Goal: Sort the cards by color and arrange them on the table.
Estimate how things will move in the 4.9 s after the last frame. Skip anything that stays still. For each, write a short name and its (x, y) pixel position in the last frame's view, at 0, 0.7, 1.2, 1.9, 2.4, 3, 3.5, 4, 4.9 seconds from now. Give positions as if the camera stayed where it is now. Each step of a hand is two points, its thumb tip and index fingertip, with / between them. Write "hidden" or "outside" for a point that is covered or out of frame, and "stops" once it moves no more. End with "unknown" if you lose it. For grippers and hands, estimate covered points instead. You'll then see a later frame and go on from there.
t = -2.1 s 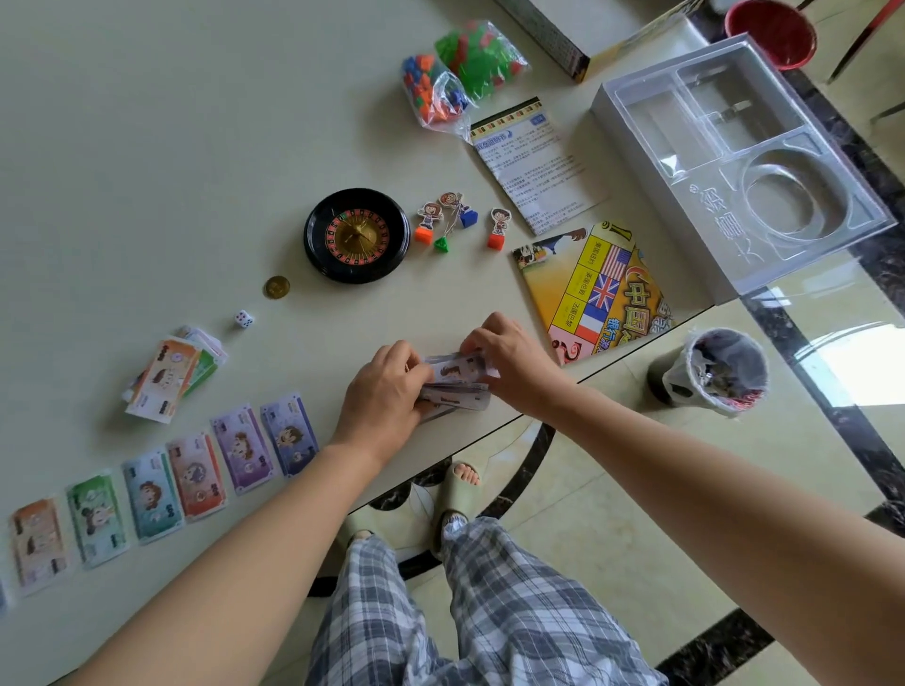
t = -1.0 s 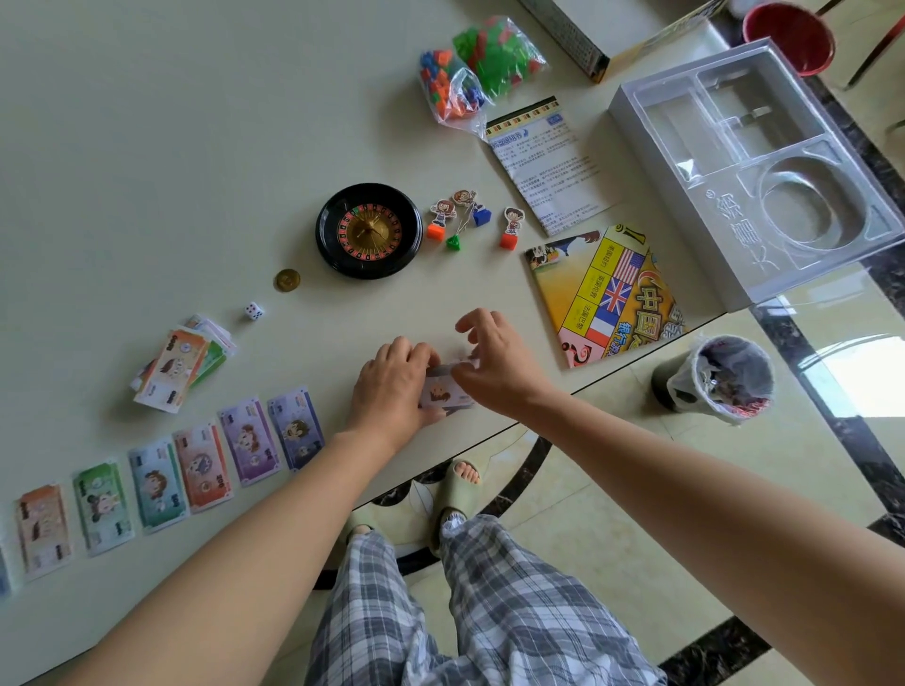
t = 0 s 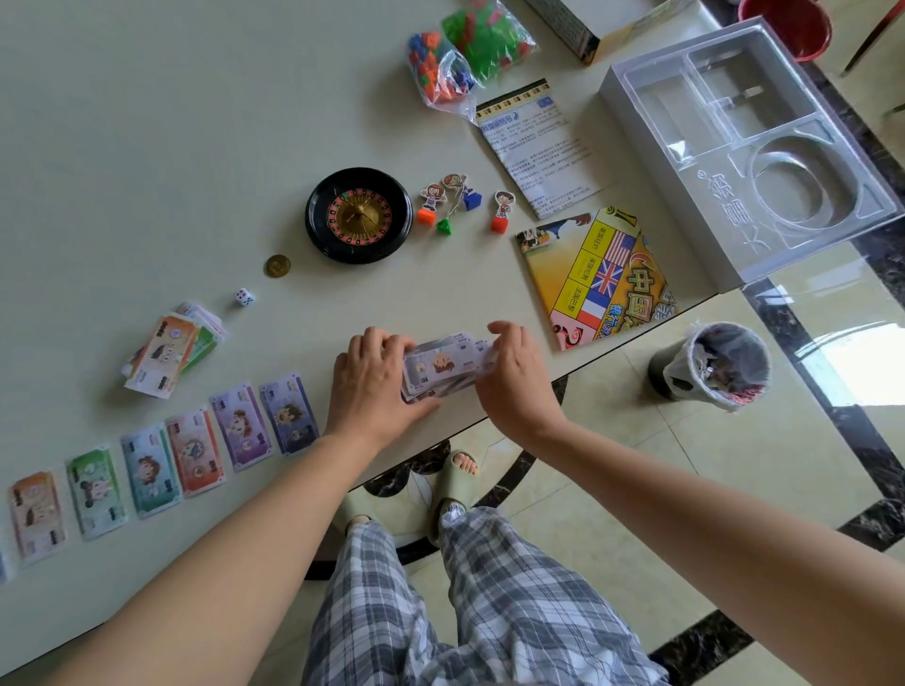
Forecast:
stack of grey play banknotes: (444, 366) (439, 374) (443, 374) (411, 362) (416, 358) (377, 337) (334, 370) (332, 376) (291, 400)
stack of mixed-color play banknotes: (171, 352) (171, 352) (171, 352) (171, 352) (171, 352) (171, 352) (171, 352) (178, 337) (200, 330)
left hand: (440, 398)/(407, 346) (438, 385)/(422, 353) (441, 391)/(422, 350) (418, 378)/(407, 374) (393, 375)/(394, 356) (373, 332)/(372, 336) (284, 358)/(276, 346) (188, 358)/(149, 331) (195, 361)/(160, 319)
right hand: (483, 367)/(491, 326) (454, 389)/(451, 343) (446, 388)/(442, 346) (471, 366)/(452, 327) (434, 353)/(427, 342) (391, 351)/(399, 348) (359, 375)/(355, 364) (365, 365)/(374, 356) (190, 353)/(212, 296)

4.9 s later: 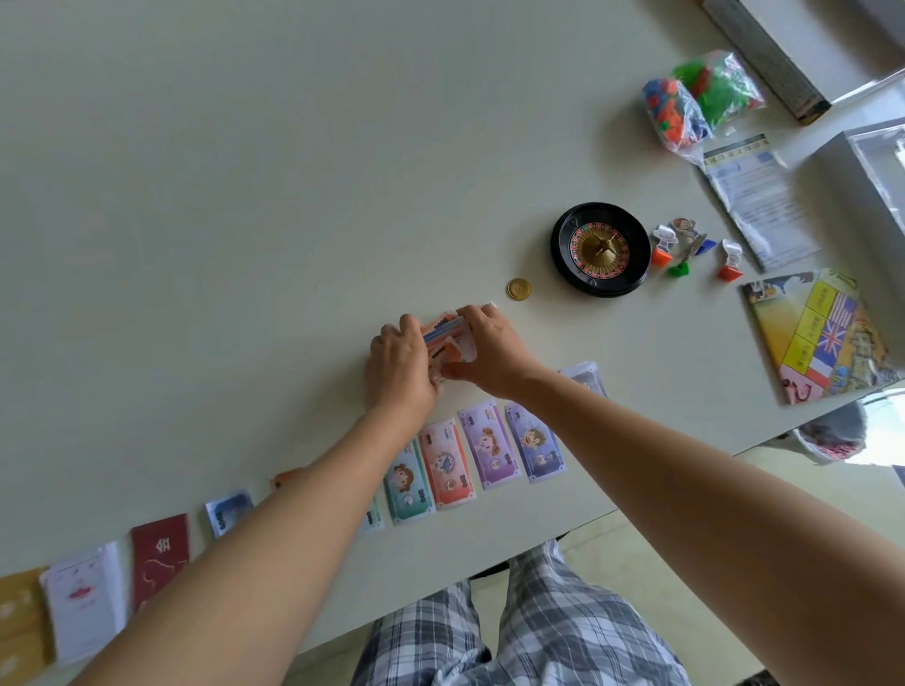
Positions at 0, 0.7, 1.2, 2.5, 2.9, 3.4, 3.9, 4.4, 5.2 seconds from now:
stack of mixed-color play banknotes: (447, 344) (405, 329) (354, 397) (106, 623) (146, 571) (207, 542) (269, 514) (297, 504) (317, 497)
orange play banknote: hidden hidden (384, 389) (174, 572) (301, 515) stops
green play banknote: hidden hidden hidden hidden hidden (251, 543) (365, 499) hidden hidden
teal play banknote: hidden hidden hidden hidden hidden hidden hidden (347, 482) (409, 464)
left hand: (438, 373)/(412, 329) (421, 329)/(424, 324) (390, 402)/(391, 388) (148, 612)/(139, 601) (180, 565)/(163, 552) (251, 541)/(239, 532) (296, 512)/(286, 499) (338, 501)/(325, 485) (358, 494)/(342, 486)
right hand: (442, 366)/(457, 312) (415, 315)/(425, 311) (367, 371)/(394, 366) (182, 557)/(188, 572) (307, 496)/(309, 518) (261, 504)/(276, 493) (372, 486)/(383, 477) (341, 484)/(362, 486) (406, 475)/(433, 471)

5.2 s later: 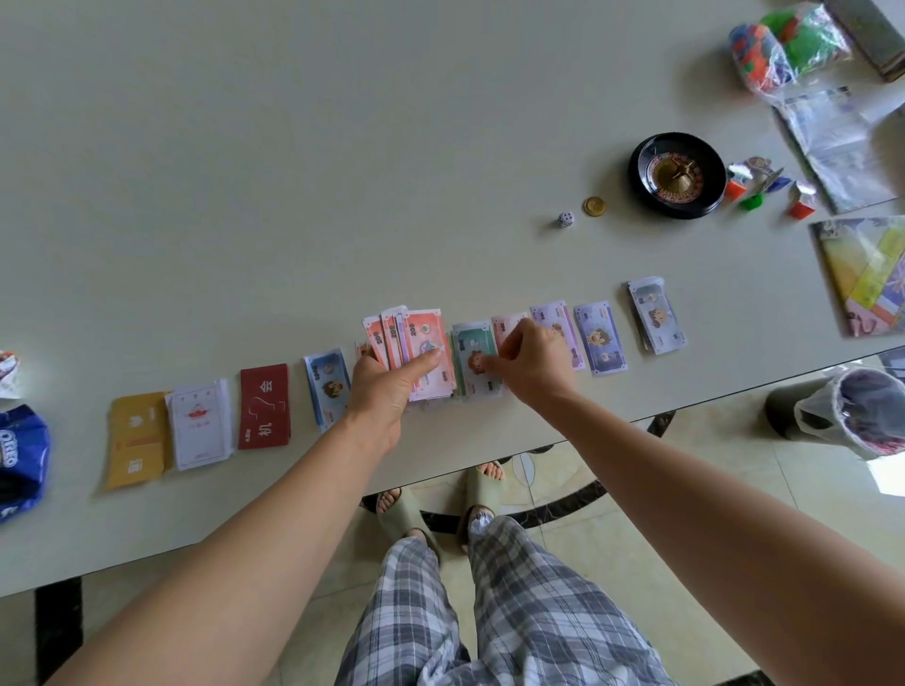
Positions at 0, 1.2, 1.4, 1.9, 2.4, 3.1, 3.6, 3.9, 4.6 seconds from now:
stack of mixed-color play banknotes: (407, 351) (490, 336) (498, 333) (496, 339) (517, 327) (530, 298) (581, 291) (589, 297) (390, 356)
red play banknote: (428, 352) hidden hidden hidden hidden (519, 363) stops
purple play banknote: hidden (521, 347) (545, 332) (548, 343) (562, 351) stops
indigo play banknote: hidden hidden hidden (516, 342) (588, 325) (602, 339) stops
grey play banknote: hidden hidden hidden hidden (533, 331) (567, 310) (649, 299) (648, 315) (648, 315)
blue play banknote: hidden hidden hidden hidden hidden hidden (601, 298) (615, 300) (456, 307)
left hand: (443, 354)/(430, 344) (520, 340)/(514, 328) (518, 338)/(516, 328) (508, 339)/(501, 326) (537, 328)/(528, 319) (566, 301)/(558, 306) (596, 305)/(594, 289) (612, 310)/(606, 298) (404, 358)/(403, 346)
right hand: (480, 355)/(506, 352) (531, 325)/(533, 334) (560, 312)/(557, 317) (557, 321)/(570, 307) (594, 310)/(596, 319) (568, 302)/(577, 311) (651, 296)/(651, 299) (636, 283)/(651, 287) (466, 308)/(471, 310)

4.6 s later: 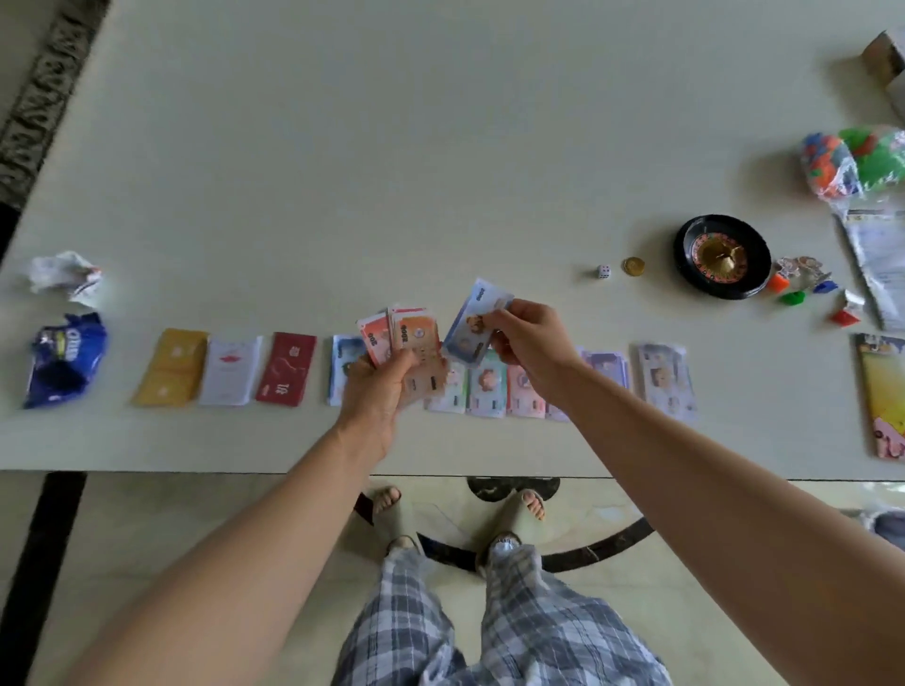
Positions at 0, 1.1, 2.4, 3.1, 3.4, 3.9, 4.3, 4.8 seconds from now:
stack of mixed-color play banknotes: (406, 349) (295, 351) (383, 341) (421, 341) (420, 345) (442, 349) (476, 349) (472, 354)
blue play banknote: (477, 321) hidden (340, 369) stops
orange play banknote: (419, 354) (342, 360) hidden hidden hidden (397, 369) stops
teal play banknote: hidden hidden (394, 350) (474, 358) (489, 376) (491, 401) stops
red play banknote: hidden hidden hidden (429, 346) (430, 351) (468, 361) (505, 366) (543, 370)
left hand: (418, 356)/(419, 344) (329, 364)/(321, 344) (402, 347)/(398, 338) (438, 349)/(438, 344) (435, 355)/(429, 345) (473, 364)/(468, 357) (511, 364)/(506, 357) (487, 358)/(485, 351)
right hand: (485, 325)/(489, 328) (333, 337)/(343, 346) (463, 352)/(466, 361) (486, 342)/(490, 360) (500, 358)/(508, 369) (482, 337)/(490, 352) (515, 345)/(518, 356) (542, 354)/(553, 348)

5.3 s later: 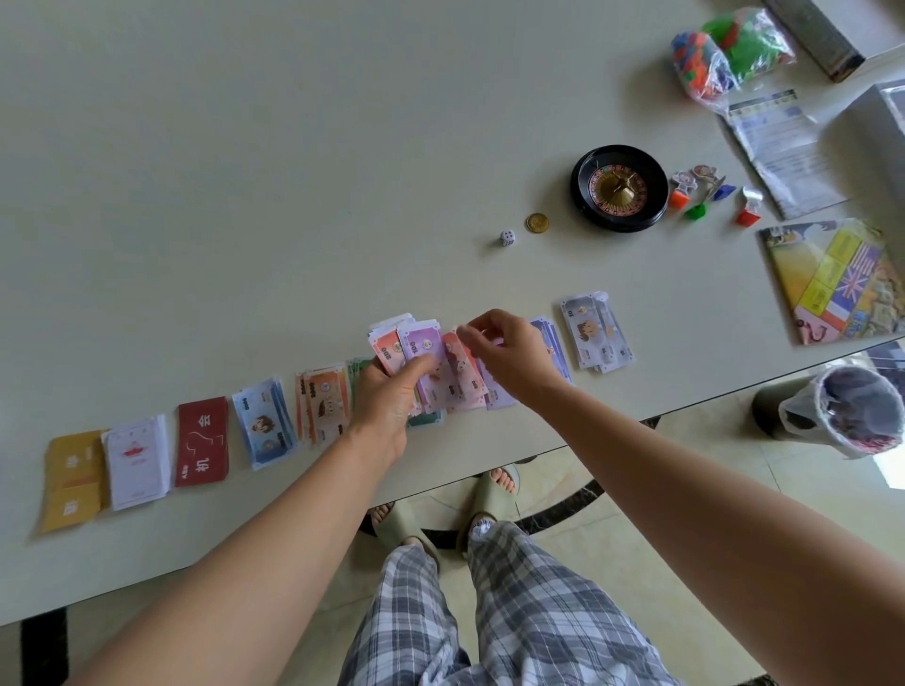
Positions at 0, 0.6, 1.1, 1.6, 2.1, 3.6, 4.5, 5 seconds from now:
stack of mixed-color play banknotes: (414, 359) (442, 353) (415, 362) (440, 357) (464, 355) (511, 320) (193, 432) (164, 448)
purple play banknote: (430, 365) (486, 366) (499, 362) stops
indigo play banknote: hidden hidden (431, 367) (478, 368) (540, 356) stops
grey play banknote: hidden hidden hidden hidden (481, 365) hidden (603, 332) (603, 332)
blue play banknote: hidden hidden hidden hidden hidden (545, 332) (307, 393) (286, 418)
orange play banknote: hidden hidden hidden hidden hidden hidden (190, 444) (154, 461)
left hand: (435, 357)/(432, 352) (479, 364)/(472, 349) (446, 368)/(432, 355) (478, 364)/(466, 349) (491, 358)/(480, 347) (538, 335)/(540, 321) (218, 422)/(194, 407) (199, 438)/(176, 430)
right hand: (455, 331)/(467, 337) (474, 339)/(482, 351) (507, 339)/(507, 339) (477, 338)/(489, 345) (540, 335)/(549, 324) (544, 309)/(549, 321) (306, 369)/(309, 376) (267, 388)/(282, 364)

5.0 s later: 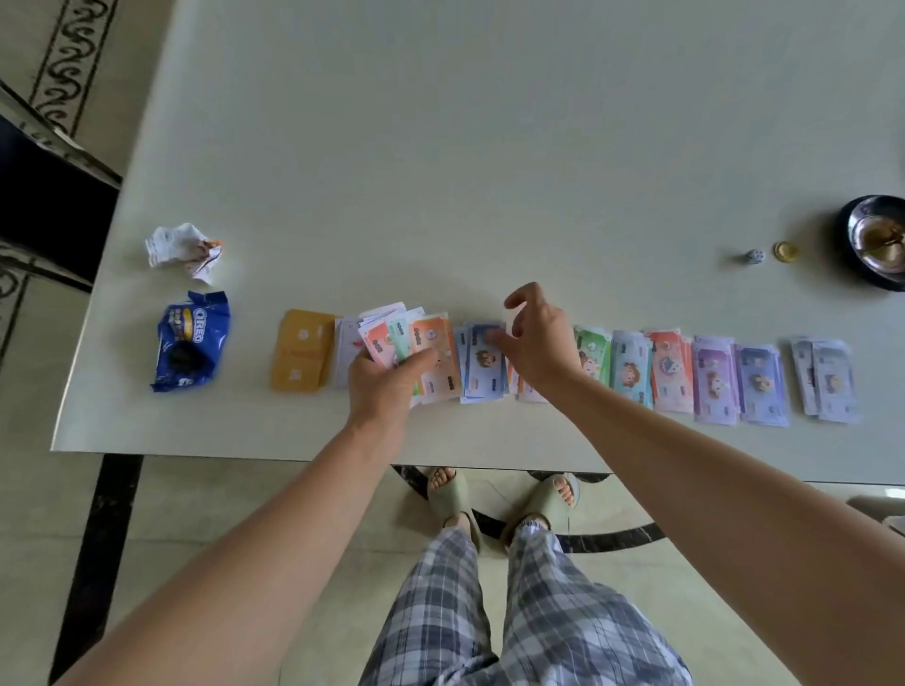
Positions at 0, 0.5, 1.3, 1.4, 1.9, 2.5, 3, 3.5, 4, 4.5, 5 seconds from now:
stack of mixed-color play banknotes: (409, 349) (467, 335) (505, 336) (520, 338) (538, 340) (579, 328) (568, 334) (613, 336) (623, 344) (661, 339) (682, 348)
orange play banknote: (436, 358) (519, 343) (550, 362) stops
green play banknote: hidden (482, 338) (543, 348) (564, 350) (590, 360) (619, 365) stops
teal play banknote: hidden hidden hidden hidden (556, 347) (628, 342) (639, 372) (644, 398) (644, 398) (644, 398) hidden
red play banknote: hidden hidden hidden hidden hidden (574, 341) (570, 346) (631, 353) (662, 371) (688, 394) hidden
purple play banknote: hidden hidden hidden hidden hidden hidden hidden hidden (635, 351) (724, 357) (726, 384)
left hand: (438, 351)/(425, 337) (488, 343)/(492, 333) (539, 351)/(532, 335) (558, 349)/(550, 337) (564, 348)/(556, 336) (594, 348)/(606, 342) (581, 342)/(578, 328) (646, 347)/(634, 337) (640, 353)/(633, 338) (671, 350)/(680, 338) (703, 360)/(690, 344)
right hand: (490, 327)/(508, 309) (534, 320)/(537, 339) (554, 309)/(555, 323) (564, 320)/(567, 328) (599, 343)/(612, 350) (642, 321)/(642, 333) (643, 350)/(655, 346) (650, 330)/(649, 338) (685, 349)/(703, 358) (733, 336)/(731, 349) (734, 338)/(747, 356)

